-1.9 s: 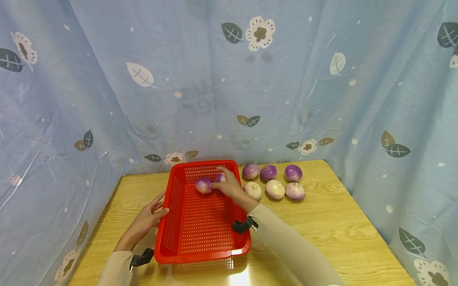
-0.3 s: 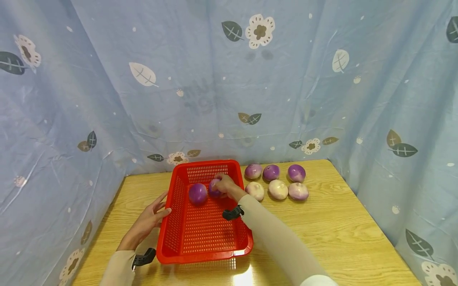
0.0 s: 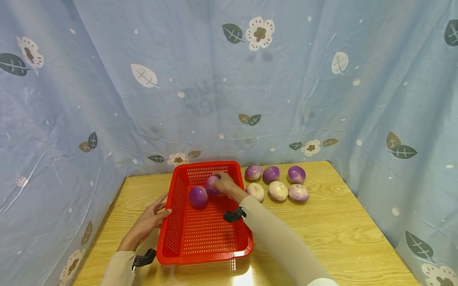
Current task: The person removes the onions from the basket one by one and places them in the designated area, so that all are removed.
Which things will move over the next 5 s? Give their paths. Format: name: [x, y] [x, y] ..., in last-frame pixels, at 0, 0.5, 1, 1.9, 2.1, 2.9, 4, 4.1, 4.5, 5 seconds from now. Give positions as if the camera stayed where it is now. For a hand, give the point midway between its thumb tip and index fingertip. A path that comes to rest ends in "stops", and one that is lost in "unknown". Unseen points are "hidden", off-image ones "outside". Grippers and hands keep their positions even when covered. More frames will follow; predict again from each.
purple onion with a pale top: [214, 185] [212, 181] [211, 184] [233, 185] [242, 185] [262, 200] [260, 211] stops
right hand: [212, 182] [210, 179] [210, 180] [235, 181] [243, 181] [263, 197] [262, 209] [263, 209] [266, 205] [271, 188]

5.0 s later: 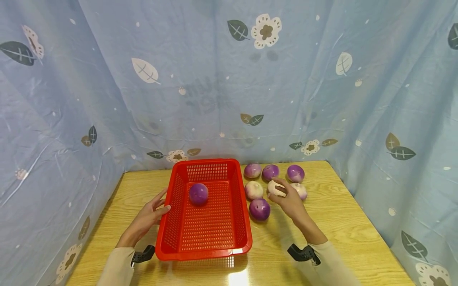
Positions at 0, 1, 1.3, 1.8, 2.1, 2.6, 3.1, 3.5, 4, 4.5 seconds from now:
right hand: [272, 187] [229, 181] [216, 181] [204, 181] [200, 181] [196, 187] [195, 190] [195, 190] [193, 188] [198, 189]

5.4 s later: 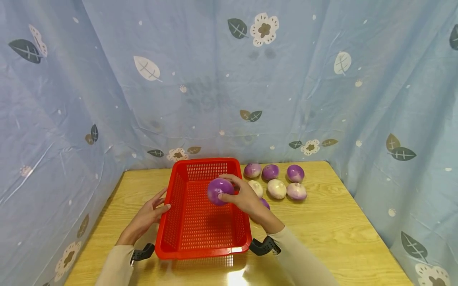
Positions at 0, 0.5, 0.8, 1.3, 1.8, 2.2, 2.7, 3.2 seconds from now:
deep purple onion: [220, 191] [235, 191] [245, 190] [258, 192] [270, 195] [279, 197] [282, 199] [282, 204]
right hand: [219, 188] [235, 186] [245, 185] [258, 188] [272, 190] [281, 193] [285, 194] [283, 199]

